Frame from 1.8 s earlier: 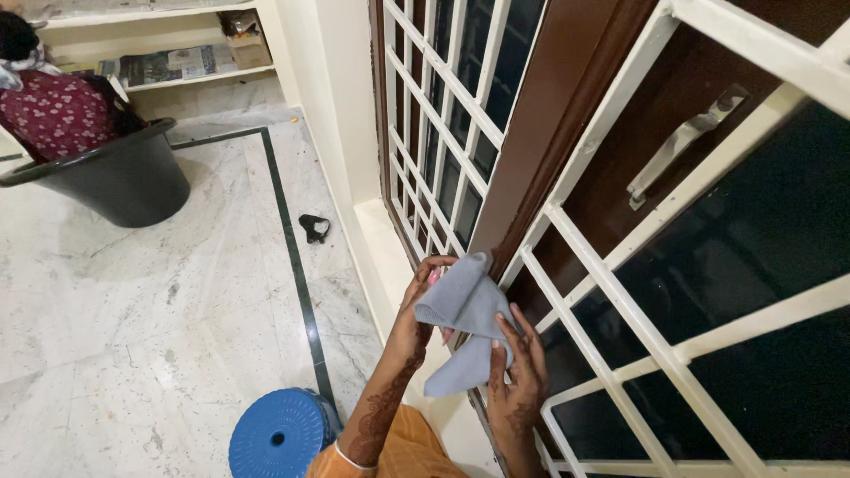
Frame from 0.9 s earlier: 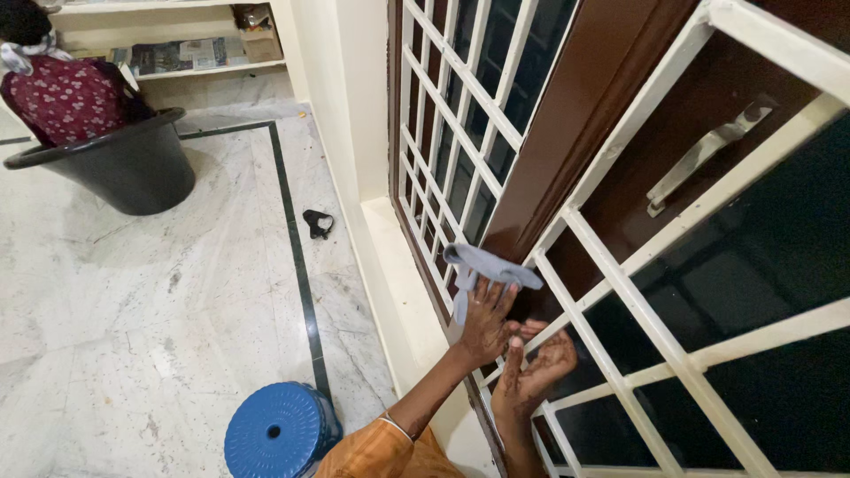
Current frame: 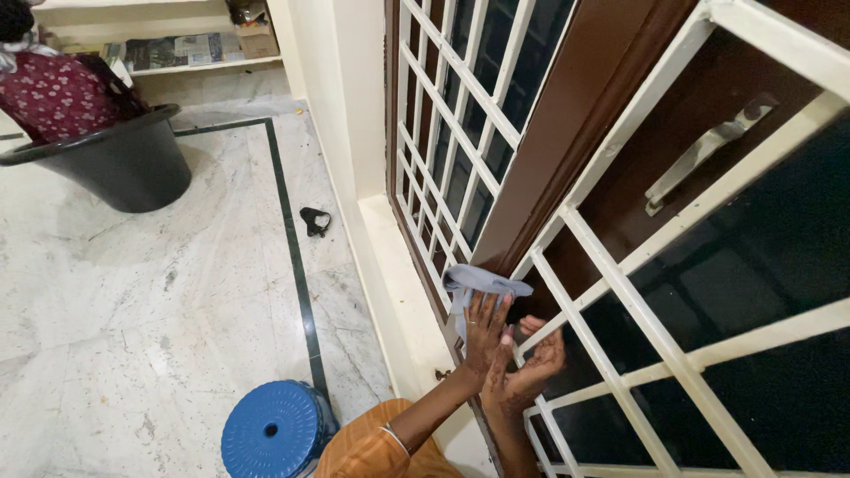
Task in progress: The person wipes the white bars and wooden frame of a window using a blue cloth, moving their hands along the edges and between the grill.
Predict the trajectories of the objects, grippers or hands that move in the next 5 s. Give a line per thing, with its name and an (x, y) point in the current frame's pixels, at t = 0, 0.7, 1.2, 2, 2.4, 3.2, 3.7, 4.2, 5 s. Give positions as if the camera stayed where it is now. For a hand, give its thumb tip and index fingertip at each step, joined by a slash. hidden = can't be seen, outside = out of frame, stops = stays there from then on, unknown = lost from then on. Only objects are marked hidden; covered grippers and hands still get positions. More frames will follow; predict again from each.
light blue-grey cloth: (478, 284) (484, 275) (467, 315) (489, 228) (456, 283) (453, 279) (460, 238) (444, 298) (470, 331)
left hand: (511, 322)/(508, 295) (513, 324)/(512, 293) (485, 354)/(484, 322) (511, 278)/(512, 260) (476, 317)/(472, 300) (466, 273)/(464, 270) (494, 284)/(473, 250) (480, 334)/(459, 310) (470, 316)/(464, 305)
right hand: (505, 336)/(557, 327) (502, 337)/(555, 326) (503, 338)/(555, 329) (504, 338)/(557, 328) (503, 340)/(555, 330) (501, 339)/(552, 329) (503, 338)/(556, 330) (505, 336)/(557, 328) (508, 362)/(499, 367)

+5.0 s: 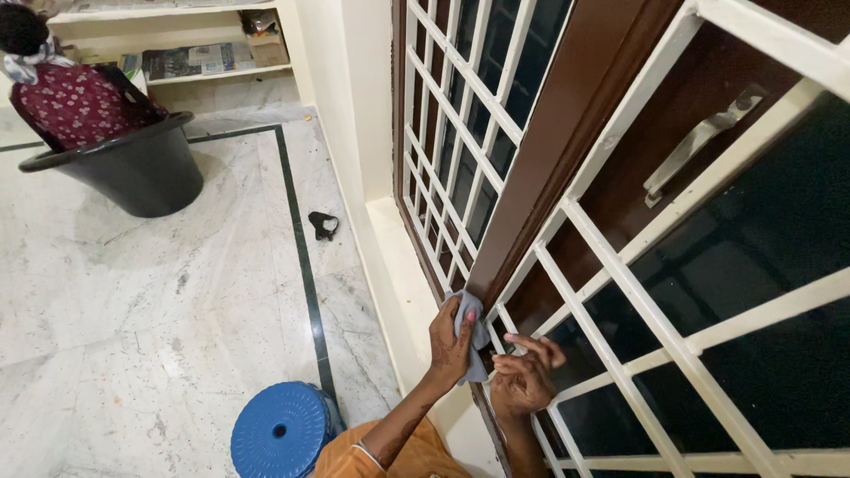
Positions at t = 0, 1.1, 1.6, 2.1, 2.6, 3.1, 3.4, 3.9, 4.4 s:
light blue-grey cloth: (470, 325) (484, 441) (496, 388) (486, 391) (479, 426) (478, 434) (466, 427) (464, 429) (453, 426)
left hand: (470, 310)/(464, 300) (546, 417)/(526, 360) (540, 406)/(526, 359) (516, 390)/(516, 359) (514, 379)/(526, 361) (499, 380)/(508, 360) (507, 375)/(518, 362) (490, 379)/(503, 351) (503, 379)/(512, 349)
right hand: (507, 354)/(498, 359) (501, 372)/(534, 353) (498, 379)/(531, 360) (496, 372)/(526, 349) (523, 396)/(540, 360) (493, 403)/(491, 384) (518, 395)/(513, 382) (498, 404)/(484, 377) (517, 384)/(503, 368)

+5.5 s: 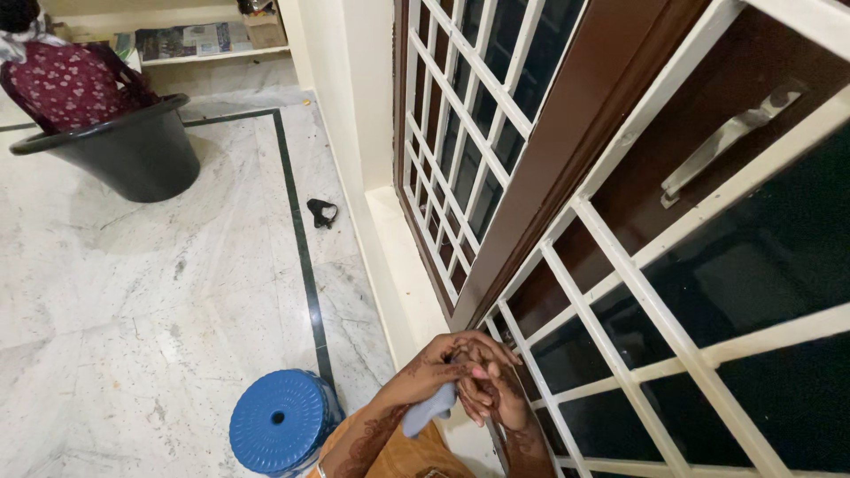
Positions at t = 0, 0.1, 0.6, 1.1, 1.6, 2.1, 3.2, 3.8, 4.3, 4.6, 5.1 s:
light blue-grey cloth: (430, 409) (433, 415) (431, 405) (469, 324) (461, 330) (533, 274) (468, 311) (482, 260) (472, 266) (481, 221) (484, 234)
left hand: (488, 372)/(504, 363) (490, 362)/(499, 361) (469, 340)/(480, 333) (501, 451)/(528, 392) (481, 395)/(517, 371) (527, 263)/(517, 221) (477, 318)/(459, 287) (524, 289)/(472, 243) (503, 287)/(458, 249) (524, 255)/(474, 202) (534, 259)/(469, 193)
right hand: (496, 365)/(475, 381) (492, 358)/(479, 387) (471, 361)/(461, 330) (508, 392)/(502, 379) (467, 360)/(481, 348) (524, 351)/(560, 340) (523, 335)/(542, 325) (520, 332)/(539, 323) (524, 329)/(532, 326) stops

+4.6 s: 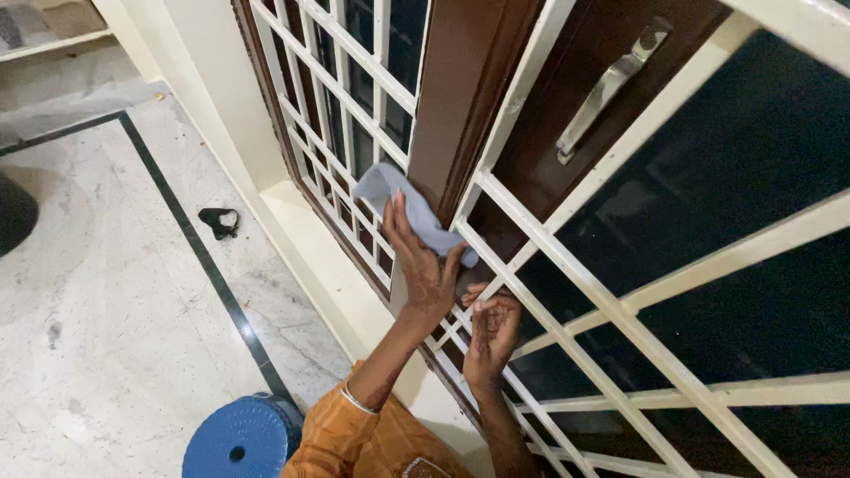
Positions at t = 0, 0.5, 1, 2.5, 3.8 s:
light blue-grey cloth: (412, 212) (418, 225) (404, 246) (413, 287) (414, 265)
left hand: (464, 236)/(398, 195) (474, 237)/(391, 185) (459, 262)/(385, 222) (433, 303)/(402, 254) (457, 271)/(394, 240)

